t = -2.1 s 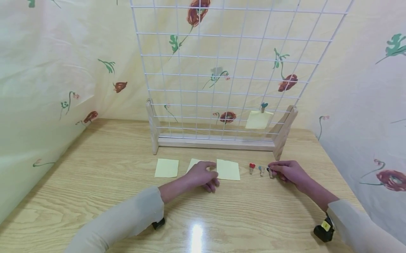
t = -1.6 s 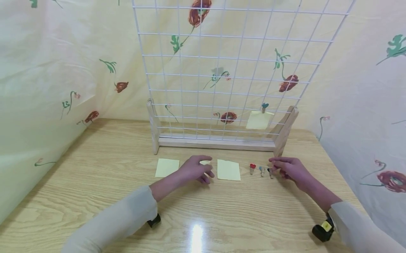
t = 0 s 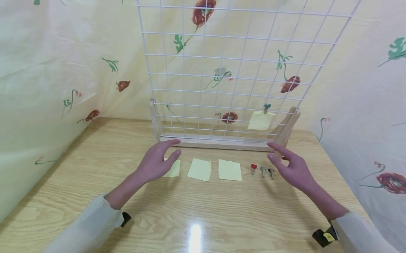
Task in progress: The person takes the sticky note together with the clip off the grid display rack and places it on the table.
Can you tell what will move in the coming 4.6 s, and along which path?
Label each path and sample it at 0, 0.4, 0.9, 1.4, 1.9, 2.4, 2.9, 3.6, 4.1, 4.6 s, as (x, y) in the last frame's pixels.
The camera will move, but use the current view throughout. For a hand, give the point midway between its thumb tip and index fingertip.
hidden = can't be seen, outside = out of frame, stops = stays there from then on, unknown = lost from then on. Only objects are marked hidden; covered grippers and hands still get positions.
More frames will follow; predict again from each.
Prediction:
left hand: (186, 147) (189, 149) (201, 144) (215, 140) (232, 136) (244, 132) (250, 128) (258, 122) (260, 119) (261, 118)
right hand: (275, 150) (275, 149) (277, 142) (278, 135) (277, 127) (278, 118) (276, 112) (275, 105) stops

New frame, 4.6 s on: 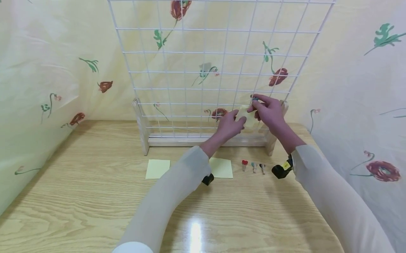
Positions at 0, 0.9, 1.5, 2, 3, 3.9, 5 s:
pale yellow sticky note: (249, 116) (248, 116) (247, 117) (246, 116) (242, 121) (208, 131) (170, 148)
teal heart clip: (254, 102) (254, 102) (254, 102) (255, 101) (261, 108) (260, 124) (263, 144)
left hand: (249, 113) (249, 118) (249, 120) (250, 120) (245, 121) (212, 133) (174, 152)
right hand: (259, 97) (259, 99) (260, 98) (260, 96) (265, 104) (266, 121) (267, 141)

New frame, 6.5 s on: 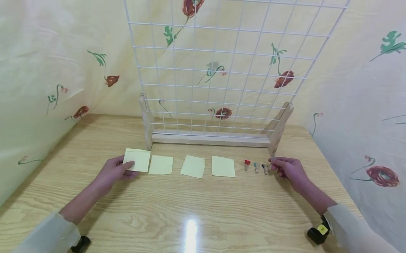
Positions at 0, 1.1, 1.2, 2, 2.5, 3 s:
pale yellow sticky note: (137, 160) (137, 166) (137, 166) (138, 170) stops

